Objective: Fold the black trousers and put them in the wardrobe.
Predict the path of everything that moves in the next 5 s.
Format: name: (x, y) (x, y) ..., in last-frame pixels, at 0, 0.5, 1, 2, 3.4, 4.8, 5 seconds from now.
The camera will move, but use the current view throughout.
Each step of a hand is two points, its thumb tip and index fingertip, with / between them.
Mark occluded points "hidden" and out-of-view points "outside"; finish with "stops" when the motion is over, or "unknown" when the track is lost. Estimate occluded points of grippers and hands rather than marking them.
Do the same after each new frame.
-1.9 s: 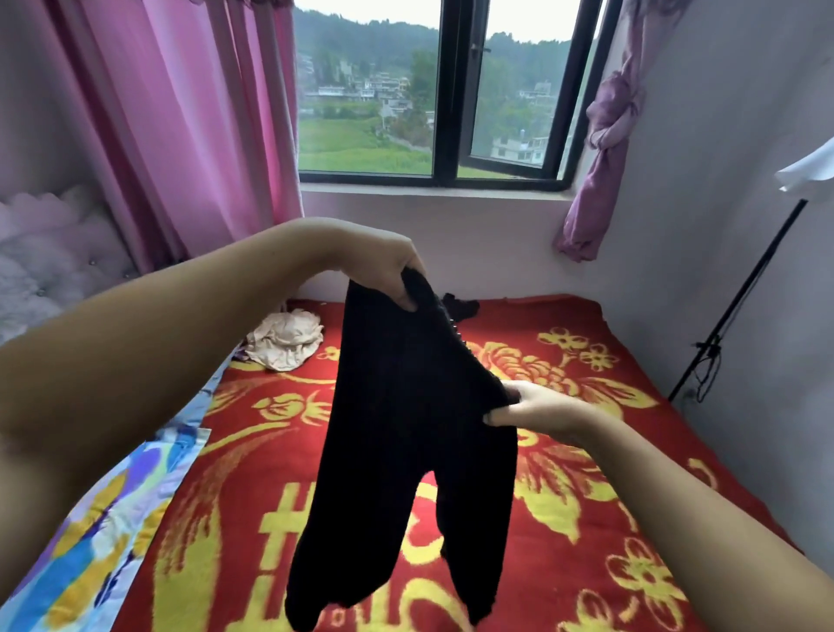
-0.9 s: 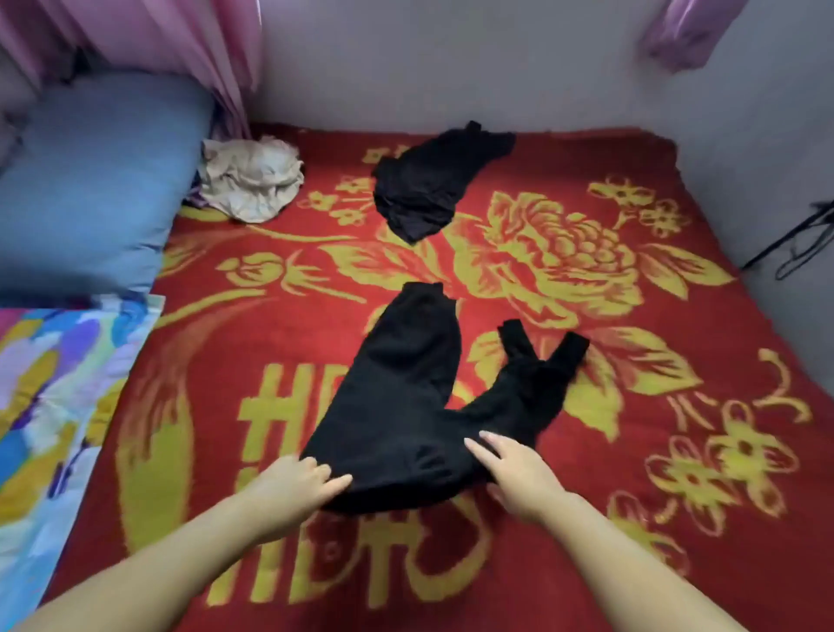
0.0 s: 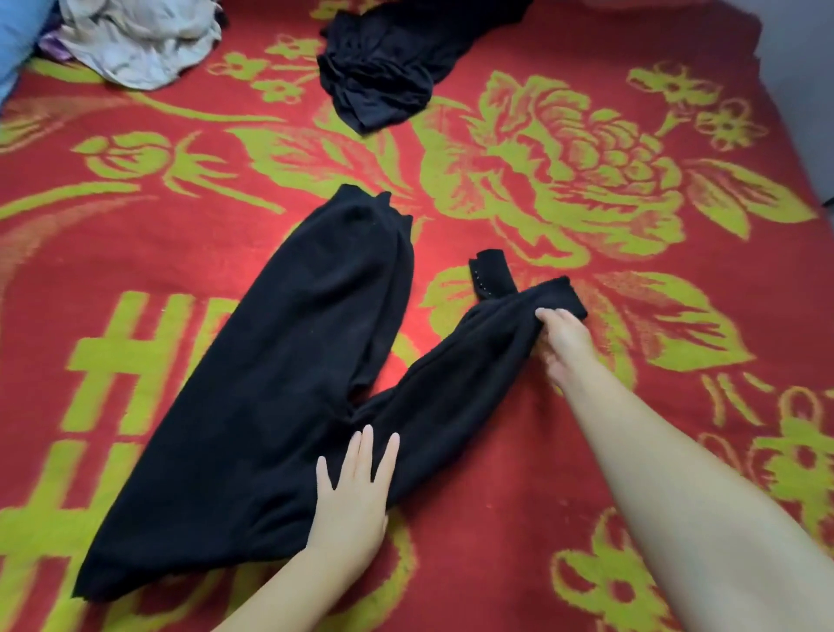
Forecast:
black trousers with beaded cuffs: (313, 410) (314, 406) (319, 430) (332, 423) (342, 418) (277, 400) (273, 393)
left hand: (370, 556)/(383, 429) (348, 542)/(375, 466) (367, 606)/(385, 527) (423, 468)/(427, 452) (584, 485)/(596, 427) (300, 501)/(314, 483) (287, 496)/(304, 463)
right hand: (532, 312)/(531, 308) (481, 290)/(480, 289) (619, 431)/(648, 409) (640, 437)/(632, 422) (612, 398)/(603, 405) (358, 282)/(407, 269) (367, 276)/(365, 267)

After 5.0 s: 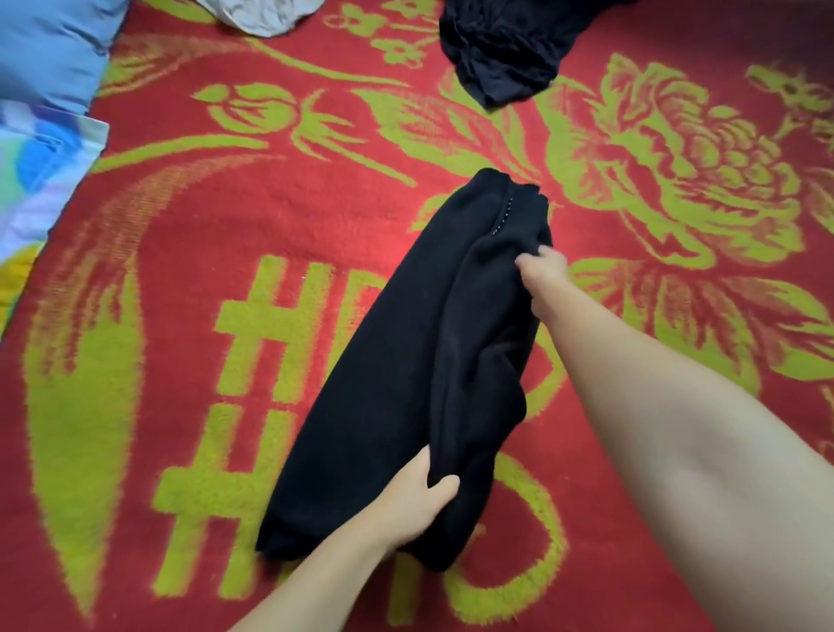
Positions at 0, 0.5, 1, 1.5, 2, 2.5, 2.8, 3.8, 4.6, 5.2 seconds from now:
black trousers with beaded cuffs: (424, 371) (426, 365) (436, 370) (460, 435) (463, 394) (467, 384) (466, 379) (470, 428) (468, 378) (468, 375)
left hand: (457, 475)/(463, 444) (411, 455)/(408, 424) (248, 505)/(343, 476) (394, 619)/(408, 626) (394, 379)/(398, 397) (430, 363)/(412, 330) (446, 444)/(438, 393) (400, 514)/(467, 487) (463, 373)/(448, 330) (454, 364)/(439, 317)
right hand: (516, 261)/(512, 251) (441, 389)/(449, 347) (428, 590)/(409, 492) (529, 614)/(498, 595) (529, 411)/(524, 385) (468, 459)/(463, 417) (486, 446)/(481, 399) (541, 509)/(484, 467) (485, 367)/(485, 327) (489, 331)/(499, 293)

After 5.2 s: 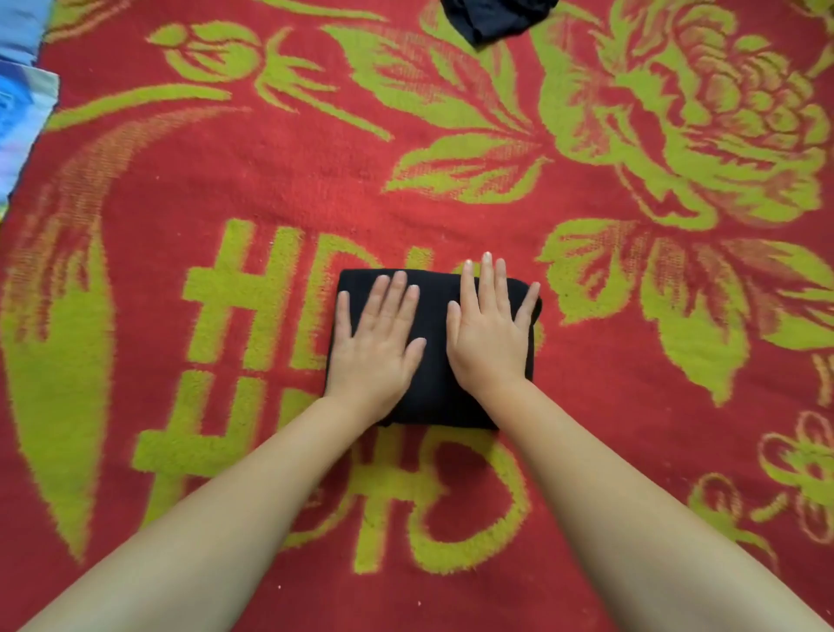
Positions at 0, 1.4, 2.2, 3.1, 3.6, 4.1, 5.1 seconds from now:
black trousers with beaded cuffs: (434, 345) (437, 318) outside hidden hidden hidden outside
left hand: (419, 334)/(406, 286) (368, 379)/(411, 332) outside unknown
right hand: (455, 301)/(470, 260) (477, 399)/(450, 335) outside unknown

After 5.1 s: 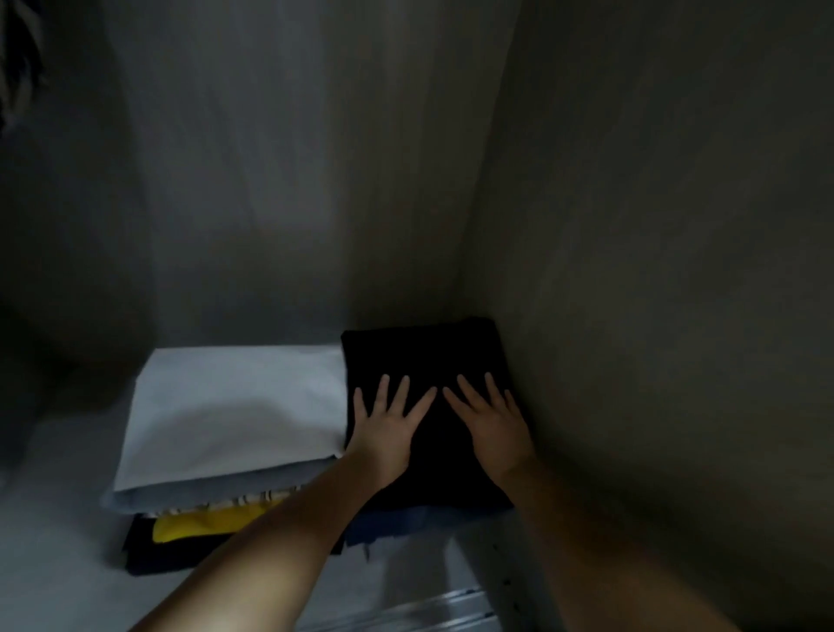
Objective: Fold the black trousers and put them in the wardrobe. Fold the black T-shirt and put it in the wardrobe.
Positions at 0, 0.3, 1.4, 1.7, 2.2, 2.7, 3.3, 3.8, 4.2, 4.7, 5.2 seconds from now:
black trousers with beaded cuffs: (427, 404) (431, 407) (534, 258) (534, 258) hidden hidden hidden hidden hidden hidden hidden
right hand: (466, 425)/(445, 381) (469, 456)/(448, 394) unknown

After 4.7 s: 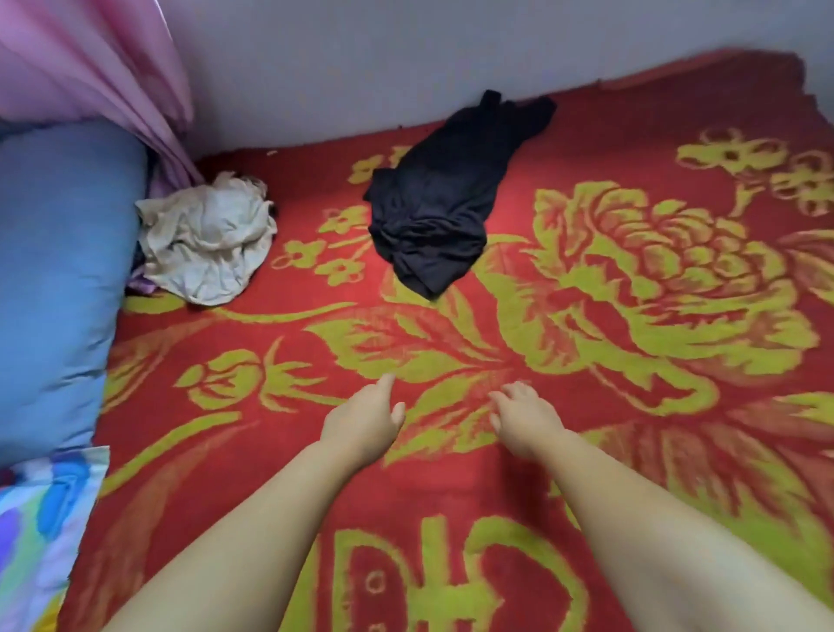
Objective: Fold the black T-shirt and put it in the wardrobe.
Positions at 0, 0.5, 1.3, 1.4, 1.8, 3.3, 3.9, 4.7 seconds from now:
black T-shirt: (446, 193) (446, 193) (427, 300) (414, 335) (358, 533) hidden hidden hidden
left hand: (402, 395)/(392, 365) (444, 311)/(437, 273) (408, 452)/(417, 448) (381, 503)/(391, 499) outside unknown
right hand: (492, 410)/(493, 389) (487, 432)/(482, 398) (485, 427)/(485, 391) (466, 448)/(477, 390) outside/(294, 629) unknown

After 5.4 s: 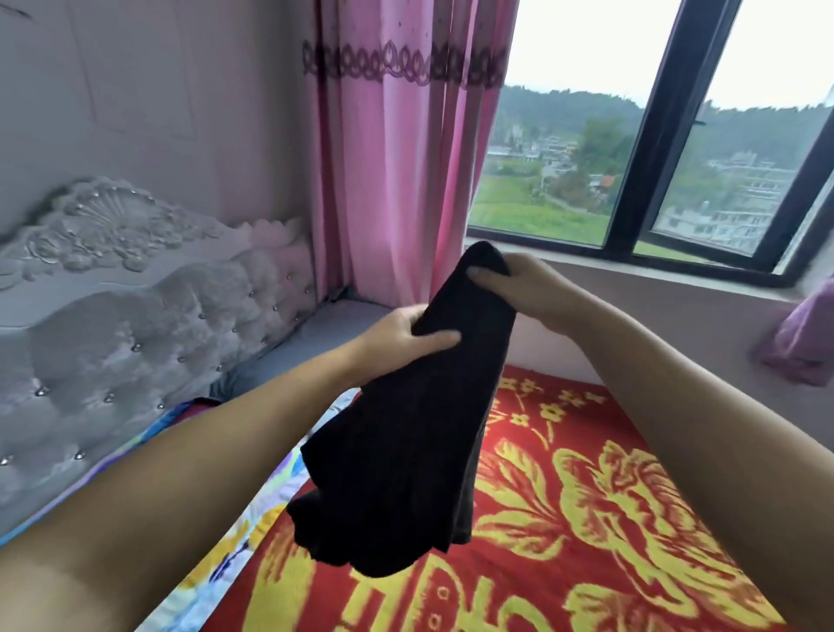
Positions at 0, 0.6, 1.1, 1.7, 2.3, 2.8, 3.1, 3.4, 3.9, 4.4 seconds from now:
black T-shirt: (417, 430) (449, 465) (447, 414) (424, 459) (402, 451) (400, 532) (461, 557) (539, 578) outside outside
left hand: (456, 334)/(455, 329) (436, 308)/(449, 312) (451, 350)/(457, 351) (463, 297)/(455, 300) (277, 367)/(288, 374) (326, 339)/(306, 364) (377, 336)/(357, 362) (506, 351)/(514, 389) (737, 371)/(721, 386) (777, 404)/(795, 404)
right hand: (463, 271)/(459, 279) (440, 359)/(437, 340) (520, 248)/(507, 247) (441, 305)/(442, 313) (486, 263)/(487, 267) (576, 333)/(576, 370) (622, 416)/(607, 423) (682, 381)/(662, 410) (759, 440)/(715, 418) (786, 573)/(747, 550)

